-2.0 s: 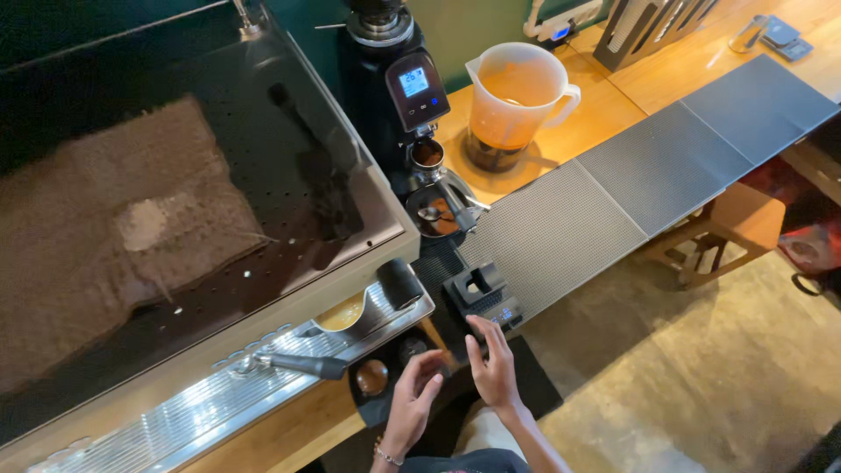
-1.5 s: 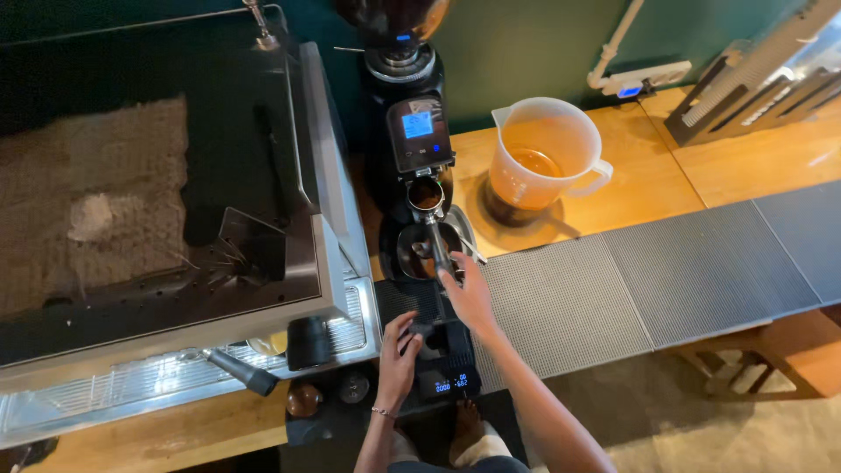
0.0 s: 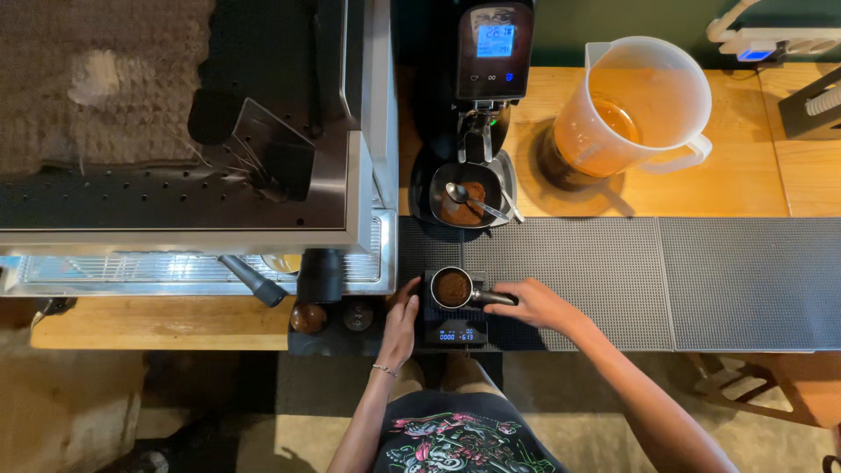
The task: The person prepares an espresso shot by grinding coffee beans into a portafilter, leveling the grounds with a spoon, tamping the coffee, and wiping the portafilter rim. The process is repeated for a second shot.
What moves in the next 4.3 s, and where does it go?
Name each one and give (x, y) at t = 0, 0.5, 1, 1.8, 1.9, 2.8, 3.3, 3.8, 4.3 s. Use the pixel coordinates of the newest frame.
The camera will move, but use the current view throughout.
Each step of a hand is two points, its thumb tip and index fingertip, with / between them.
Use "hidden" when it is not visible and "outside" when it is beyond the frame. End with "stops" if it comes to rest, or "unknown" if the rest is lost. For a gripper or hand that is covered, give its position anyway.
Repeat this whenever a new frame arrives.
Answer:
metal spoon: (472, 201) (472, 201) (472, 201) (476, 207) (488, 225) (479, 299) (481, 294) (493, 261) (487, 232)
right hand: (486, 306)/(498, 308) (490, 278)/(493, 282) (505, 248)/(516, 236) (498, 217)/(489, 212) (518, 234)/(504, 228) (509, 297)/(494, 302) (535, 293)/(518, 295) (543, 261)/(527, 263) (515, 241)/(499, 242)

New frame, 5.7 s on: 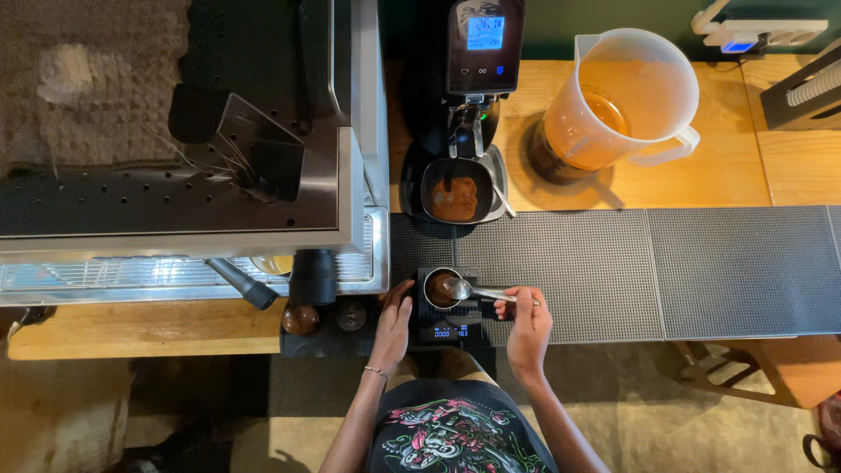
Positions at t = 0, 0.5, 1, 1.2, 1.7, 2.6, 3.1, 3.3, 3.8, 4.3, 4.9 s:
portafilter with black handle and coffee basket: (460, 292) (460, 292) (460, 292) (460, 292) (460, 292) (460, 292) (460, 290) (460, 290) (378, 377) (350, 373) (339, 379)
metal spoon: (481, 293) (473, 295) (479, 292) (479, 289) (468, 208) stops
metal dosing ring: (443, 288) (443, 288) (443, 288) (443, 288) (443, 288) (443, 288) (442, 286) (443, 285) (370, 364) (350, 355) (338, 362)
left hand: (406, 300)/(412, 282) (407, 300)/(412, 282) (406, 300)/(412, 282) (406, 301)/(412, 282) (407, 300)/(412, 282) (406, 299)/(412, 281) (404, 306)/(408, 287) (400, 322)/(407, 302) (362, 373)/(377, 374) (342, 390)/(358, 394) (354, 398)/(355, 413)
right hand: (529, 290)/(508, 296) (506, 289)/(488, 299) (530, 283)/(508, 290) (530, 279)/(507, 288) (488, 215)/(477, 209) (492, 251)/(501, 241) (482, 304)/(480, 287) (483, 305)/(484, 286) (382, 400)/(391, 391) (340, 390)/(345, 409) (332, 377)/(353, 336)

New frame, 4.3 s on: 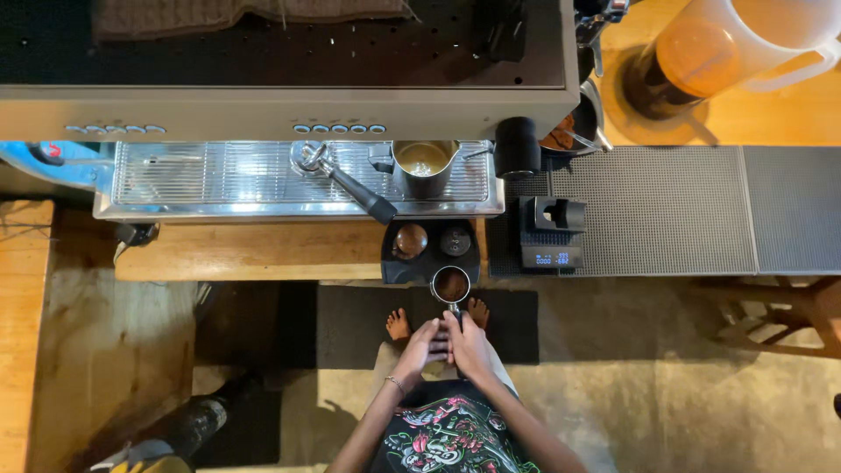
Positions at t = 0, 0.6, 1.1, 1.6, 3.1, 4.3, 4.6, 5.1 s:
portafilter with black handle and coffee basket: (453, 300) (448, 303) (452, 298) (450, 301) (446, 302) (420, 308) (407, 302) (404, 302)
metal dosing ring: (451, 284) (451, 283) (454, 282) hidden (496, 257) stops
round black coffee distributor: (455, 242) (455, 242) (455, 242) (453, 242) (448, 283) (451, 238) (456, 246) (456, 246)
tamper with brown wooden handle: (410, 240) (410, 240) (410, 240) (410, 240) (410, 240) (410, 240) (407, 241) (411, 282)
left hand: (436, 320)/(449, 325) (458, 323)/(459, 337) (461, 311)/(458, 328) (460, 311)/(458, 332) (461, 312)/(457, 335) (432, 319)/(429, 342) (421, 313)/(419, 335) (419, 313)/(418, 336)
right hand: (446, 314)/(450, 333) (439, 302)/(460, 262) (446, 303)/(460, 262) (464, 260)/(446, 231) (469, 303)/(442, 280) (434, 265)/(431, 228) (404, 259)/(396, 226) (415, 300)/(399, 265)

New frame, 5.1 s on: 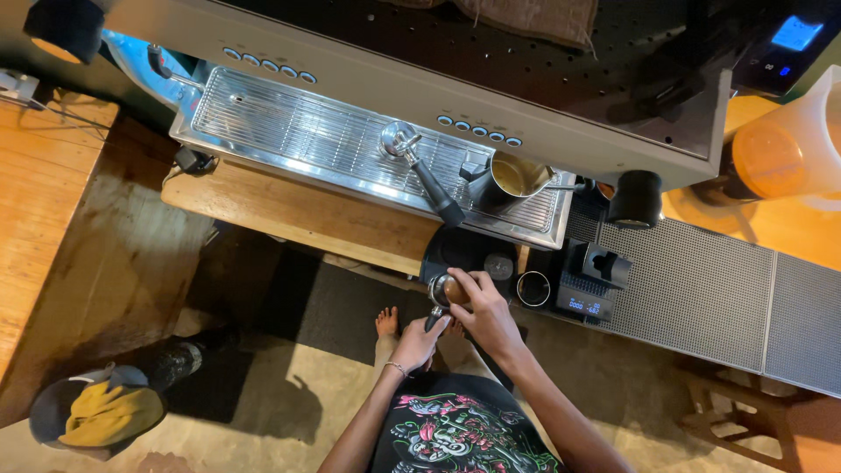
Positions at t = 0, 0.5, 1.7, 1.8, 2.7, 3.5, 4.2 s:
portafilter with black handle and coffee basket: (439, 306) (438, 305) (428, 311) (428, 309) (417, 320) (362, 285) (245, 130)
tamper with brown wooden handle: (455, 289) (447, 288) (443, 284) (446, 286) (463, 249) stops
left hand: (445, 320)/(438, 342) (444, 316)/(437, 338) (438, 315)/(428, 342) (434, 325)/(429, 332) (425, 348)/(419, 351) (351, 287)/(358, 319) (210, 212)/(246, 234)
right hand: (453, 307)/(449, 270) (425, 292)/(440, 279) (425, 285)/(434, 277) (421, 289)/(437, 271) (415, 293)/(422, 284) (355, 312)/(340, 295) (255, 105)/(257, 104)

